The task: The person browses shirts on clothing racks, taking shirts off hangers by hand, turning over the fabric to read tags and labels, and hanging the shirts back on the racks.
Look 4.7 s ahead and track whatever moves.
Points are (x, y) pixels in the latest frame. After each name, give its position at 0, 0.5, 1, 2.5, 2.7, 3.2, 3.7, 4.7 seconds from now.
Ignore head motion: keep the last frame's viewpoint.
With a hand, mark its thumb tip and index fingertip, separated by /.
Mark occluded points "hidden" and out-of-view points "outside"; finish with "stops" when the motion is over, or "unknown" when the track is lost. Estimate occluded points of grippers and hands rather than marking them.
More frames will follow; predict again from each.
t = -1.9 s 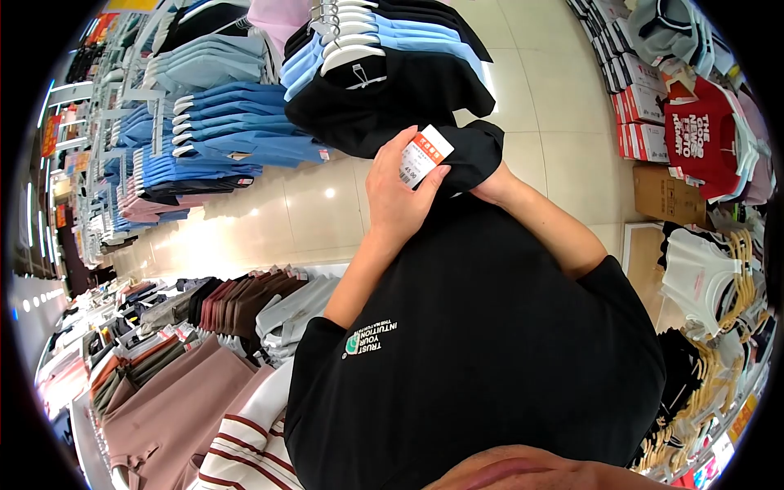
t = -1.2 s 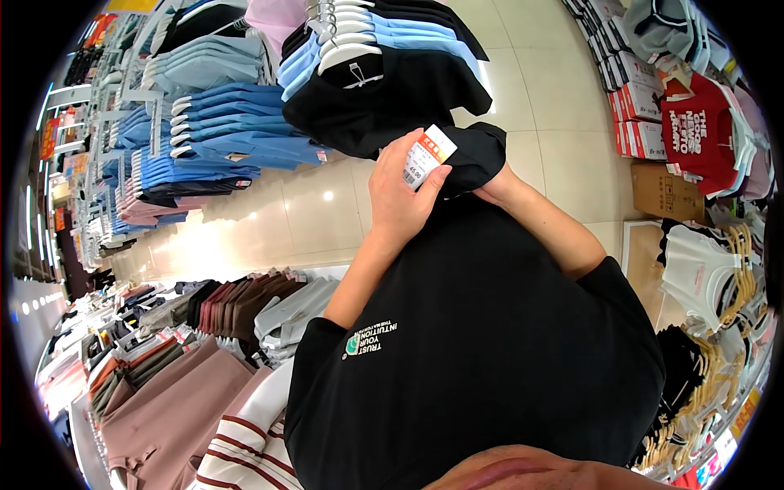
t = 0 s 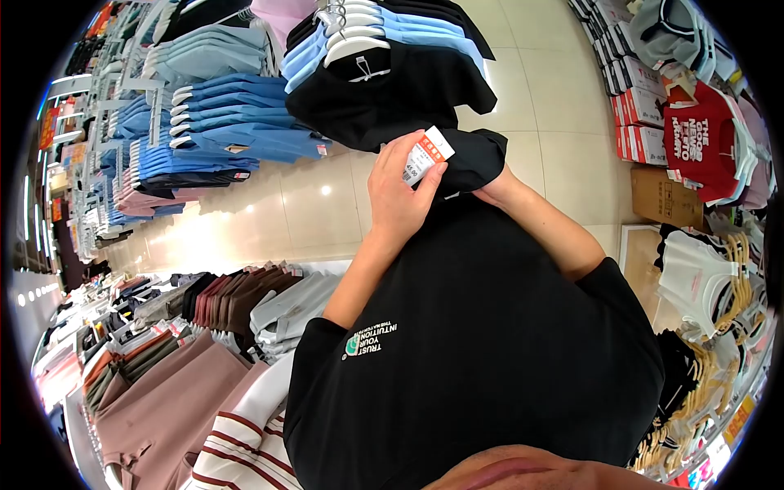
black polo shirt on a white hanger: (393, 104) (390, 103) (393, 101) (382, 115) (368, 111) (367, 97) (379, 100) (353, 100)
left hand: (441, 165)/(422, 135) (436, 165)/(416, 137) (444, 163)/(423, 133) (363, 176)/(360, 178) (351, 189)/(345, 185) (312, 114)/(294, 103) (337, 83)/(324, 70) (274, 85)/(267, 95)
right hand: (448, 151)/(431, 140) (445, 148)/(429, 141) (448, 146)/(432, 139) (411, 154)/(407, 150) (419, 75)/(415, 61) (429, 74)/(432, 64) (471, 90)/(476, 91) (525, 38)/(525, 30)

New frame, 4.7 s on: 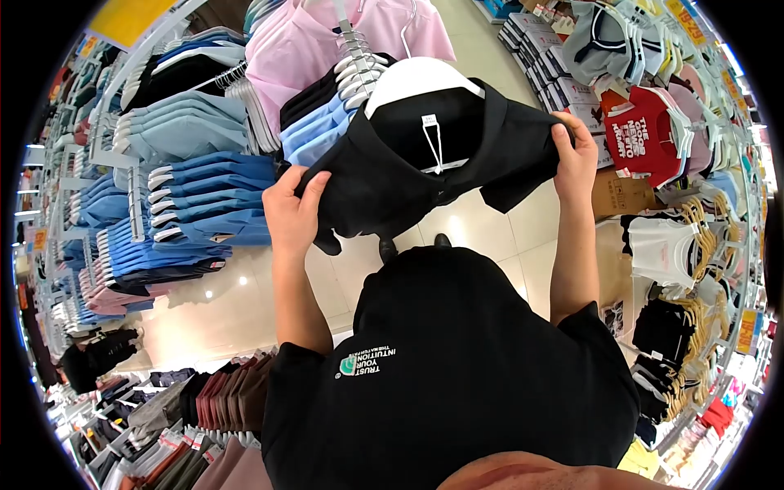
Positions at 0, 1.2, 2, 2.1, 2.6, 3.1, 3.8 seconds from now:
black polo shirt on a white hanger: (423, 190) (437, 173) (411, 178) (419, 173) (442, 163) (454, 163) (404, 192)
left hand: (325, 171)/(312, 182) (266, 155)/(245, 175) (313, 148)/(281, 166) (316, 150)/(287, 165) (318, 200)/(302, 195) (333, 182)/(306, 149) (383, 146)/(369, 147)
right hand: (553, 125)/(549, 115) (630, 119)/(624, 122) (539, 129)/(535, 90) (548, 116)/(537, 86) (594, 88)/(583, 66) (570, 105)/(561, 86) (454, 141)/(448, 129)

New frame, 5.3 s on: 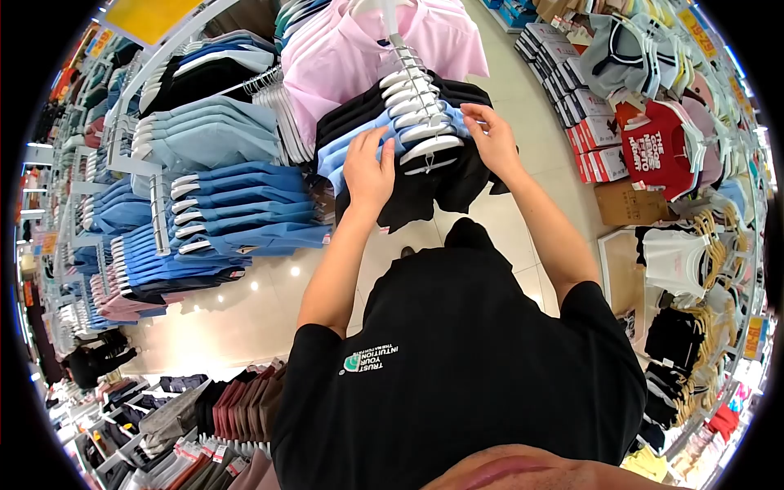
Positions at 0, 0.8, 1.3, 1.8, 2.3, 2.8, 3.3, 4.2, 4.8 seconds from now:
black polo shirt on a white hanger: (431, 190) (431, 190) (431, 190) (431, 190) (424, 190) (416, 190) (447, 216) (559, 135) (616, 130)
left hand: (392, 140)/(386, 129) (383, 90)/(376, 93) (384, 95)/(377, 98) (379, 124)/(360, 115) (405, 190)/(378, 175) (425, 219)/(407, 205) (451, 231)/(436, 226) (473, 214)/(456, 199) (428, 194)/(413, 188)
right hand: (466, 118)/(463, 106) (422, 78)/(416, 75) (426, 83)/(419, 80) (446, 93)/(440, 78) (467, 158)/(464, 150) (483, 197)/(485, 192) (512, 192)/(513, 190) (671, 174)/(666, 164) (672, 154)/(670, 150)

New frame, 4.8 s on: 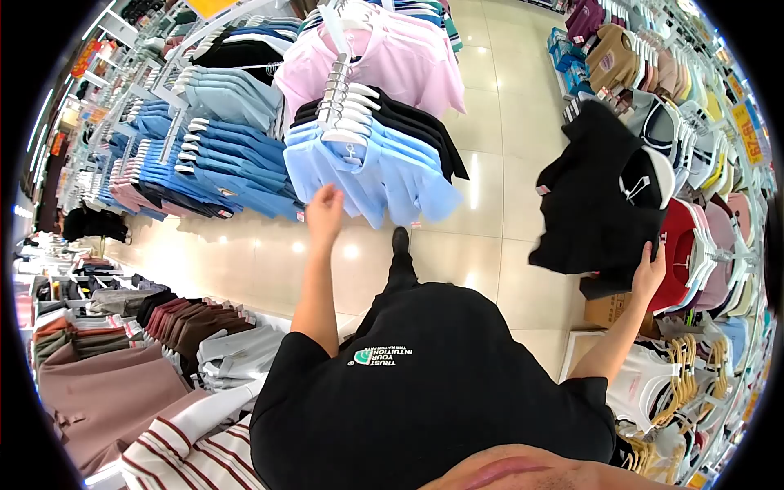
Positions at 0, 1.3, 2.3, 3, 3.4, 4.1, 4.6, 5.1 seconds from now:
black polo shirt on a white hanger: (594, 202) (420, 103) (370, 89) (363, 100) (373, 106) (370, 90) stops
left hand: (340, 193)/(333, 185) (354, 108)/(362, 105) (324, 98)/(318, 91) (300, 118)/(297, 112) (300, 132)/(297, 130) (301, 118)/(297, 115) (302, 132)/(298, 129) (310, 133)/(299, 124)
right hand: (649, 241)/(649, 238) (487, 111)/(478, 102) (404, 103)/(404, 101) (408, 111)/(410, 109) (425, 118)/(427, 116) (440, 122)/(445, 116) (431, 123)/(435, 118) (417, 123)/(427, 112)

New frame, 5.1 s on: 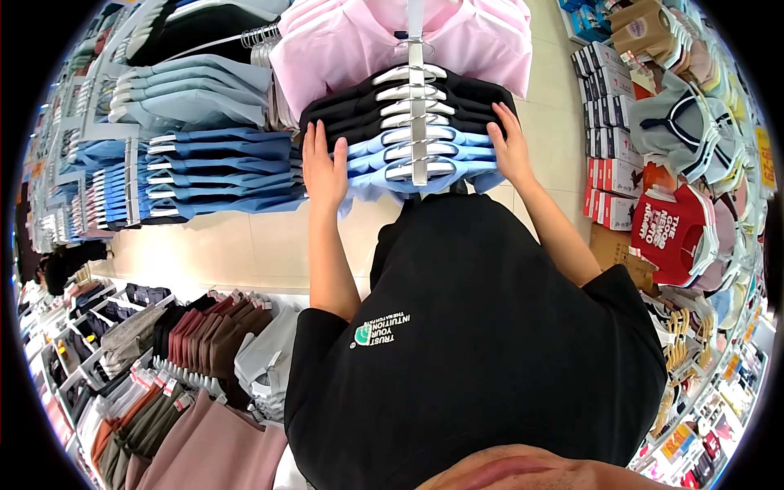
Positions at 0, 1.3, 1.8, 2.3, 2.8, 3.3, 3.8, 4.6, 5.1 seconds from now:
blue and white hang tags: hidden hidden (431, 223) (430, 220) (436, 203) (431, 207) (429, 216) (426, 205) (428, 200)
left hand: (343, 140)/(319, 122) (421, 273)/(410, 251) (407, 235)/(408, 218) (413, 198)/(442, 201) (413, 173)/(446, 175) (407, 172)/(441, 178) (402, 182)/(446, 189) (403, 184)/(437, 194) (408, 194)/(421, 198)
right hand: (489, 125)/(495, 106) (436, 203)/(436, 198) (439, 205)/(435, 195) (445, 204)/(438, 192) (450, 213)/(449, 182) (437, 241)/(434, 192) (432, 245)/(435, 212) (480, 195)/(478, 171) (470, 206)/(470, 176)

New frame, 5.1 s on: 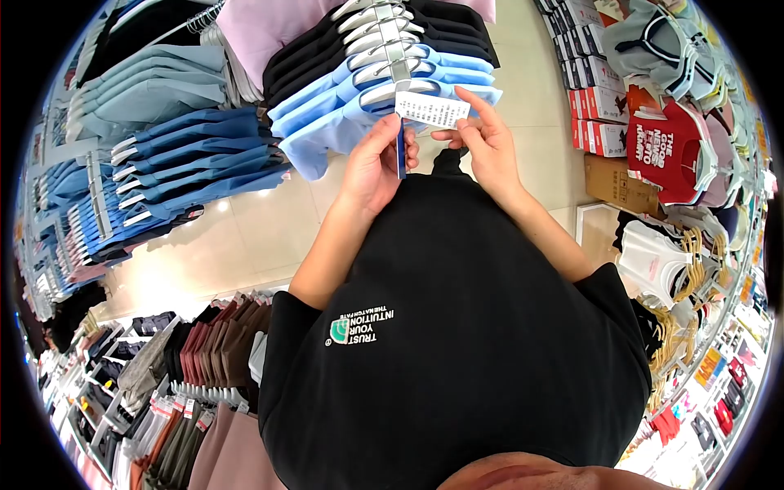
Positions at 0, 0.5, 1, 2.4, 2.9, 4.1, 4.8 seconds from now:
left hand: (391, 118)/(407, 121) (395, 120)/(403, 117) (399, 114)/(412, 111) (403, 119)/(422, 121) (408, 122)/(425, 127) (401, 121)/(404, 109) (402, 113)/(406, 114)
right hand: (463, 121)/(456, 90) (451, 130)/(440, 113) (453, 133)/(446, 131) (448, 138)/(444, 138) (440, 147)/(434, 133) (440, 144)/(442, 126) (433, 153)/(436, 136)

